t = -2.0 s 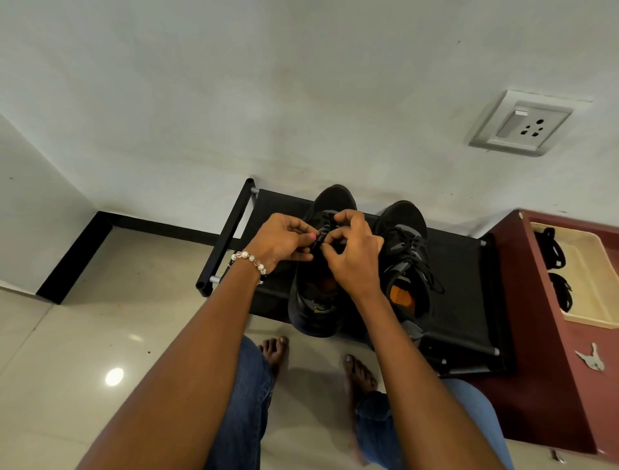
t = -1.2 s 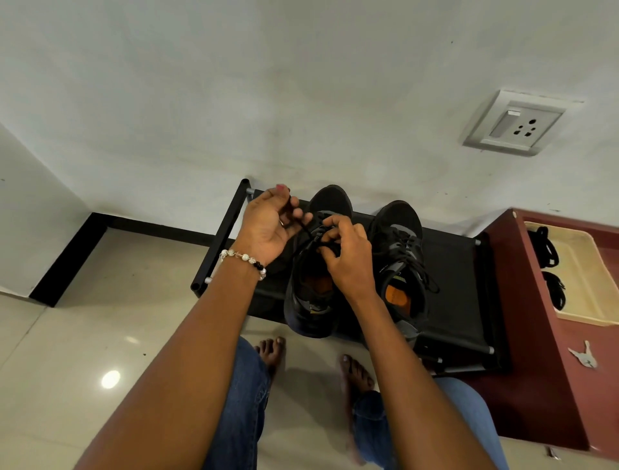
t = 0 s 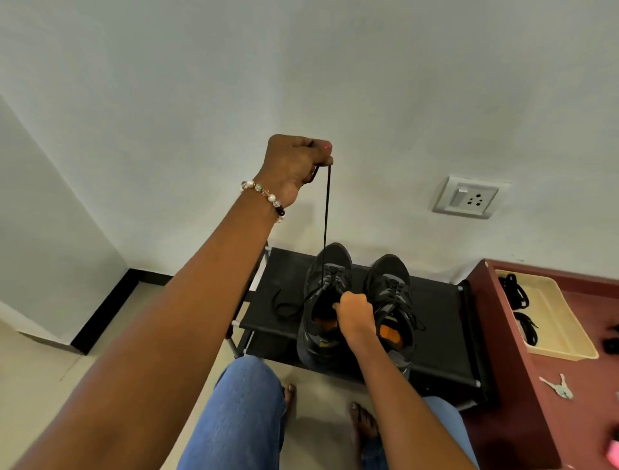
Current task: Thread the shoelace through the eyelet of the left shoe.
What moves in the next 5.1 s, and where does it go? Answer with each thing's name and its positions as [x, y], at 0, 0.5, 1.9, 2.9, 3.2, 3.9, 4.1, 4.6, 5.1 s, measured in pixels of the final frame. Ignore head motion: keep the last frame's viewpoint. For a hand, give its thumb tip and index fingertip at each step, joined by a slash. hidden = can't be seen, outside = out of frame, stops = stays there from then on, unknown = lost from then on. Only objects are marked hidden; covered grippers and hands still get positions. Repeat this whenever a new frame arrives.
black shoelace: [326, 223] [334, 199] [329, 183] [324, 278] [325, 281] [328, 280] [324, 278] [317, 253] [334, 267]
left hand: [327, 158]/[329, 153] [334, 109]/[338, 101] [328, 78]/[339, 74] [301, 284]/[296, 281] [320, 283]/[322, 281] [320, 277]/[319, 286] [316, 266]/[317, 270] [305, 241]/[311, 233] [323, 267]/[324, 255]
right hand: [338, 304]/[343, 308] [348, 304]/[343, 307] [307, 300]/[342, 275] [324, 304]/[338, 281] [325, 304]/[337, 281] [329, 303]/[340, 281] [329, 304]/[341, 282] [323, 272]/[317, 275] [344, 266]/[342, 268]

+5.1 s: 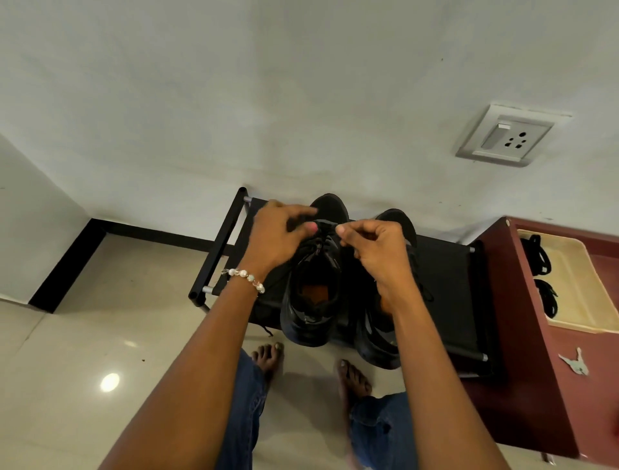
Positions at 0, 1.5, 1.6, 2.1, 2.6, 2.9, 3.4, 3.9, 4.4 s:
black shoelace: [327, 227] [330, 251] [331, 252] [332, 249] [335, 247] [363, 243] [379, 236] [419, 147] [416, 235]
left hand: [313, 226]/[314, 211] [326, 249]/[323, 247] [327, 248]/[324, 250] [329, 256]/[325, 254] [332, 266]/[320, 243] [323, 263]/[315, 242] [327, 262]/[305, 238] [330, 266]/[325, 237] [322, 261]/[324, 238]
right hand: [339, 227]/[337, 229] [333, 257]/[331, 256] [335, 257]/[333, 254] [340, 254]/[334, 251] [357, 238]/[348, 243] [389, 190]/[380, 191] [392, 164]/[373, 173] outside [360, 153]/[355, 158]

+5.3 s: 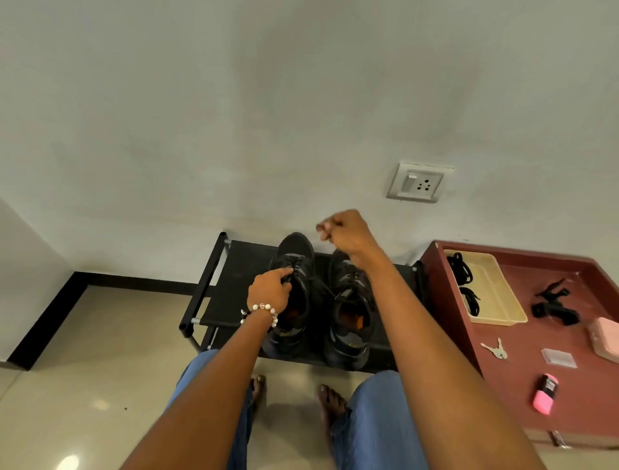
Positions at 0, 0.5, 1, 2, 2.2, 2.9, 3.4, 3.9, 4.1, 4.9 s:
black shoelace: [329, 281] [341, 171] [346, 155] [303, 265] [295, 273] [299, 220] [308, 165] [307, 161] [309, 165] [309, 165]
left hand: [288, 281]/[291, 266] [286, 280]/[295, 265] [289, 274]/[289, 269] [278, 283]/[274, 294] [279, 265]/[280, 277] [282, 169]/[300, 150] [321, 67]/[310, 65] [320, 75]/[317, 70] [320, 75]/[320, 75] [324, 68]/[330, 72]
right hand: [330, 227]/[320, 233] [379, 46]/[358, 36] outside [315, 240]/[309, 240] [315, 271]/[310, 273] [332, 169]/[326, 169] [334, 49]/[331, 41] [320, 54]/[326, 36] [321, 51]/[320, 37] [326, 30]/[322, 35]

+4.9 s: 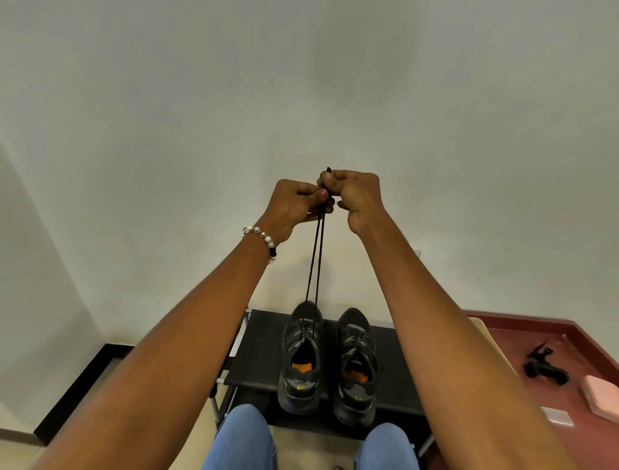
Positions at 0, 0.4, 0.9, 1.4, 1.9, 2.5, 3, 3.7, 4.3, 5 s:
black shoelace: [317, 248] [316, 249] [317, 250] [317, 250] [318, 249] [313, 248] [311, 251] [314, 247] [308, 252] [305, 309]
left hand: [324, 195]/[328, 196] [323, 198]/[329, 199] [324, 199]/[329, 198] [325, 196]/[327, 196] [326, 200]/[329, 201] [314, 198]/[313, 190] [317, 201]/[317, 203] [317, 198]/[315, 202] [266, 230]/[265, 226] [249, 299]/[245, 299]
right hand: [325, 178]/[323, 180] [320, 180]/[324, 179] [324, 180]/[324, 178] [326, 180]/[326, 177] [324, 187]/[323, 183] [320, 218]/[325, 201] [329, 212]/[320, 208] [324, 202]/[323, 197] [356, 238]/[356, 238] [354, 296]/[349, 301]

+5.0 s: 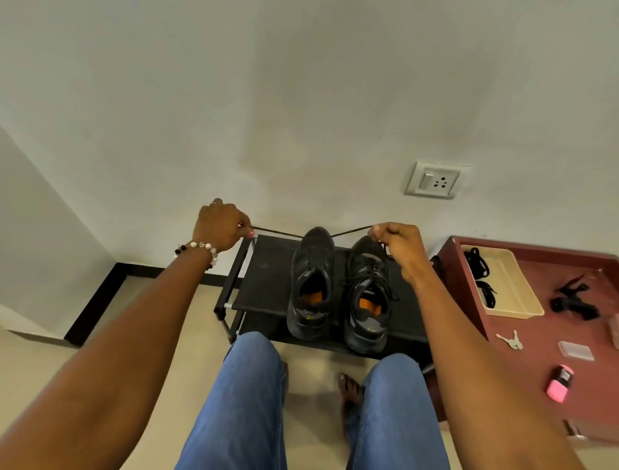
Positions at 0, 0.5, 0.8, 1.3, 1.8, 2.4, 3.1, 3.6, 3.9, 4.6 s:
black shoelace: [317, 239] [316, 250] [314, 259] [314, 270] [314, 267] [313, 272] [315, 272] [314, 271] [312, 264] [321, 254]
left hand: [253, 226]/[248, 226] [251, 226]/[251, 227] [290, 258]/[282, 251] [277, 265]/[276, 273] [291, 259]/[280, 260] [293, 268]/[296, 271] [302, 275]/[302, 267] [299, 263]/[299, 276] [294, 245]/[300, 249] [324, 250]/[323, 248]
right hand: [375, 226]/[370, 232] [382, 232]/[375, 237] [343, 261]/[347, 255] [347, 268]/[350, 274] [338, 261]/[339, 257] [334, 272]/[333, 279] [328, 272]/[327, 269] [328, 267]/[330, 273] [336, 249]/[331, 251] [329, 239]/[324, 241]

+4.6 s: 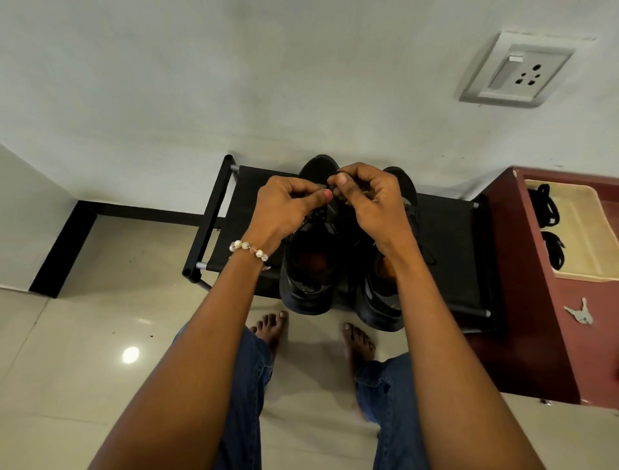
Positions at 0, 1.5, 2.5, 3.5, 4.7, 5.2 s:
black shoelace: [327, 199] [309, 205] [323, 197] [320, 195] stops
left hand: [330, 193]/[329, 188] [291, 179]/[305, 181] [312, 185]/[316, 176] [321, 190]/[322, 182] [313, 190]/[318, 190] [314, 186]/[317, 186]
right hand: [340, 177]/[332, 179] [354, 218]/[352, 212] [333, 185]/[334, 183] [322, 194]/[318, 188] [326, 209]/[328, 176] [322, 193]/[320, 182]

